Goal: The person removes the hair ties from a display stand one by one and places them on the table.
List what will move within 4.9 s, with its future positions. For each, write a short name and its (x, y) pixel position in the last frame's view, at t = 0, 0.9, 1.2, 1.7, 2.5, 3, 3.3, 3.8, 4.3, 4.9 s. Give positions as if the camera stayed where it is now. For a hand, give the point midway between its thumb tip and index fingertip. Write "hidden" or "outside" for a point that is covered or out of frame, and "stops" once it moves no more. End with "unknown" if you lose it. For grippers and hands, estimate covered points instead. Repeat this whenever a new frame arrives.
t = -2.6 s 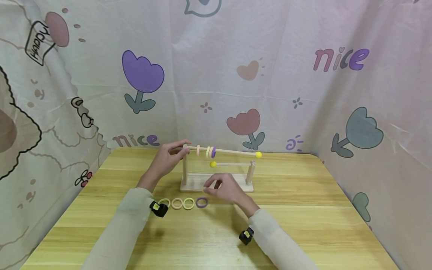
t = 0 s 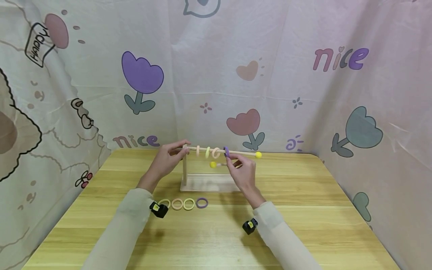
purple hair tie: (227, 152) (238, 153) (244, 155) (253, 156) (260, 156) (261, 157) (263, 157) (266, 154) (268, 156) (266, 158)
peach hair tie: (216, 153) (226, 154) (232, 154) (241, 156) (246, 155) stops
right hand: (223, 158) (236, 160) (240, 161) (249, 163) (258, 161) (261, 161) (262, 160) (262, 158) (265, 161) (265, 165)

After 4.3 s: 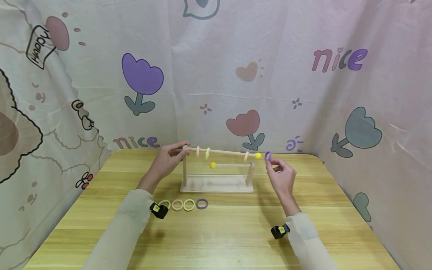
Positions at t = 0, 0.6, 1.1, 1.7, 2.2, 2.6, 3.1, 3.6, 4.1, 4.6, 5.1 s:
purple hair tie: (268, 157) (266, 159) (256, 165) (243, 179) (235, 188) (228, 194) (222, 199) (219, 201) (218, 203) stops
right hand: (265, 162) (265, 165) (258, 171) (245, 184) (236, 192) (229, 198) (223, 202) (220, 205) (218, 206) stops

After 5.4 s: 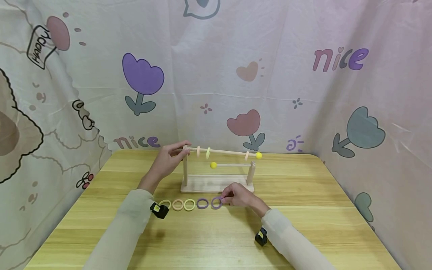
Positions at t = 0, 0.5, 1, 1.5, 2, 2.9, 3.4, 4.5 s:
right hand: (217, 204) (217, 203) (219, 201) (222, 194) (227, 188) (244, 163) (243, 161) (247, 160)

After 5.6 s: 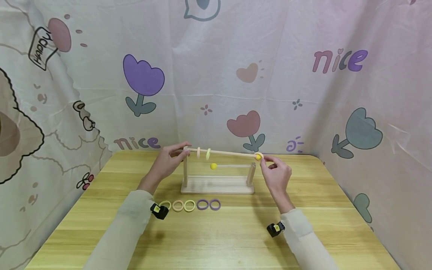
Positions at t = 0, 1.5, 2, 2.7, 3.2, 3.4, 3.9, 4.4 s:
peach hair tie: (259, 157) (263, 168) (257, 175) (247, 188) (241, 194) (239, 195) (236, 198) (233, 201)
right hand: (260, 158) (265, 168) (258, 174) (246, 188) (240, 193) (238, 193) (234, 197) (232, 199)

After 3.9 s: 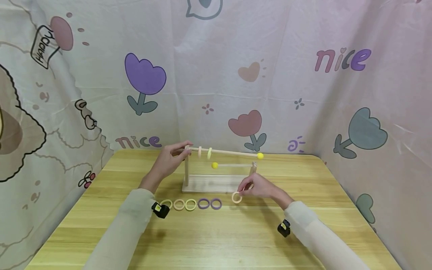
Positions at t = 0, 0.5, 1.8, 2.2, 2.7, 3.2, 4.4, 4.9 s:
peach hair tie: (237, 197) (234, 200) (229, 203) stops
right hand: (235, 196) (233, 199) (227, 203) (226, 202) (226, 202) (226, 202) (219, 176) (213, 163)

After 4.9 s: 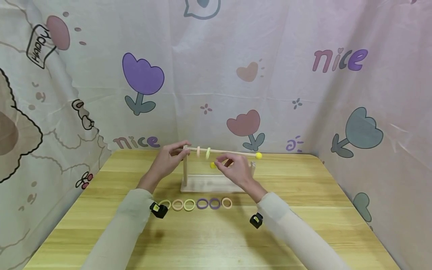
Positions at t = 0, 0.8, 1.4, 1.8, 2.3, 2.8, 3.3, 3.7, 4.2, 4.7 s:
pale yellow hair tie: (208, 153) (208, 153) (208, 152) (212, 153) (219, 152) (224, 153) (231, 153) (238, 154) (245, 154) (251, 155)
right hand: (212, 163) (203, 159) (203, 157) (208, 158) (216, 157) (222, 158) (229, 159) (236, 158) (243, 160) (249, 161)

